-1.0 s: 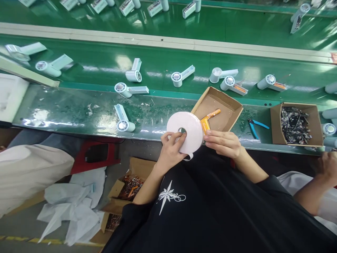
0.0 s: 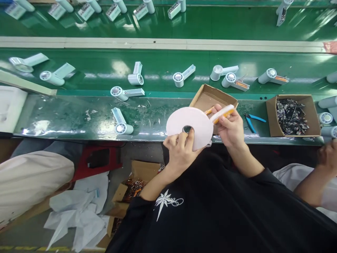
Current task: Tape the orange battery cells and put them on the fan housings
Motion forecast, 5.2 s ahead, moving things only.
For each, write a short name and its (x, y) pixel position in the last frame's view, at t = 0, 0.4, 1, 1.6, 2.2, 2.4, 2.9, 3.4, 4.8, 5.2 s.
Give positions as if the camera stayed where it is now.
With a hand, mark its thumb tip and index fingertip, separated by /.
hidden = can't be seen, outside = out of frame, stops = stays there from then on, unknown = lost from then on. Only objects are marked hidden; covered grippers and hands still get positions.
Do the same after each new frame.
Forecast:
white tape roll: (190, 129) (179, 125) (151, 122) (151, 122) (151, 122) (151, 122) (151, 122) (151, 124) (178, 119) (178, 118)
orange battery cell: (225, 115) (296, 98) (277, 115) (274, 116) (236, 77) (231, 82) (263, 82) (318, 81) stops
orange battery cell: (209, 111) (209, 111) (209, 111) (209, 111) (209, 111) (209, 111) (209, 111) (209, 111) (217, 99) (213, 112)
light blue fan housing: (222, 72) (222, 72) (231, 67) (225, 66) (224, 83) (226, 83) (231, 76) (253, 74) stops
left hand: (203, 144)/(191, 128) (188, 140)/(179, 127) (228, 85)/(228, 75) (221, 73)/(220, 70) (228, 78)/(225, 81) (230, 76)/(228, 79) (237, 74)/(235, 71) (154, 140)/(155, 127) (182, 137)/(179, 121) (183, 134)/(180, 122)
right hand: (215, 120)/(221, 112) (287, 103)/(295, 95) (276, 113)/(286, 107) (273, 115)/(284, 111) (230, 84)/(230, 75) (227, 87)/(227, 79) (230, 84)/(230, 83) (227, 117)/(225, 117) (217, 102)/(216, 98) (204, 120)/(206, 109)

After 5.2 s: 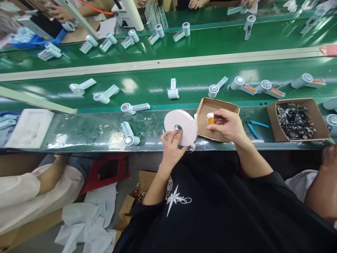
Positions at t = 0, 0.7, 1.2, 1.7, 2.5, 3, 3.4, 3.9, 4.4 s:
white tape roll: (180, 128) (170, 130) (160, 130) stops
orange battery cell: (211, 121) (259, 86) (272, 98) (247, 87) (240, 86) (237, 91) (237, 91) (245, 91) (254, 91)
light blue fan housing: (217, 87) (217, 87) (230, 78) (230, 85) (230, 93) (230, 90) (231, 90) (234, 89) (239, 89)
left hand: (186, 142)/(182, 131) (176, 145)/(174, 133) (228, 97)/(226, 90) unknown
right hand: (203, 129)/(205, 118) (249, 96)/(252, 85) (265, 102)/(267, 104) (242, 92)/(248, 78) (237, 90)/(235, 85) (232, 96)/(231, 92) (231, 97)/(229, 95) (239, 90)/(236, 91) (247, 82)/(250, 77)

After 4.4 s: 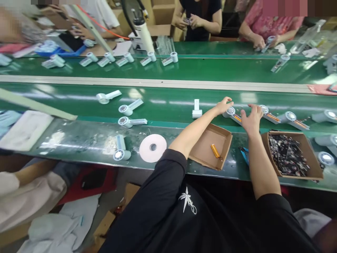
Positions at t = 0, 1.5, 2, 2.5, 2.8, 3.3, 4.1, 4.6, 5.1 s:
light blue fan housing: (233, 115) (250, 114) (250, 114) (250, 114) (250, 114) (250, 114) hidden hidden hidden
light blue fan housing: (108, 96) hidden (95, 133) (96, 135) (96, 135) (96, 135) (96, 135) (96, 135) hidden
right hand: (240, 111)/(243, 106) (224, 154)/(221, 152) (170, 170)/(171, 168) (165, 165)/(167, 166) (161, 182)/(161, 182) (155, 202)/(154, 201) (186, 190)/(190, 191) (174, 190)/(178, 189) (149, 188)/(156, 186)

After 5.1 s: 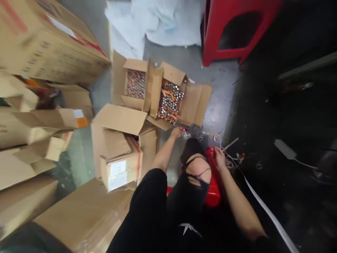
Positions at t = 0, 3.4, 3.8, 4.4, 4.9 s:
red plastic stool: (211, 183) (205, 169) stops
orange battery cell: hidden hidden (226, 118) (212, 114) (198, 108)
left hand: (185, 129)/(182, 126) (194, 122)/(192, 124) (174, 101)/(173, 101) (182, 100)/(178, 96) (183, 97)/(181, 91)

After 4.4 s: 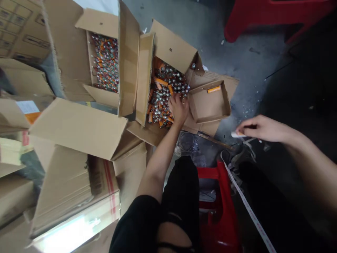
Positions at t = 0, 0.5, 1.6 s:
orange battery cell: (240, 133) (211, 114) (212, 112)
left hand: (188, 101)/(182, 94) (190, 96)/(186, 86) (207, 116)/(208, 116)
right hand: (236, 129)/(234, 132) (215, 120)/(218, 116) unknown

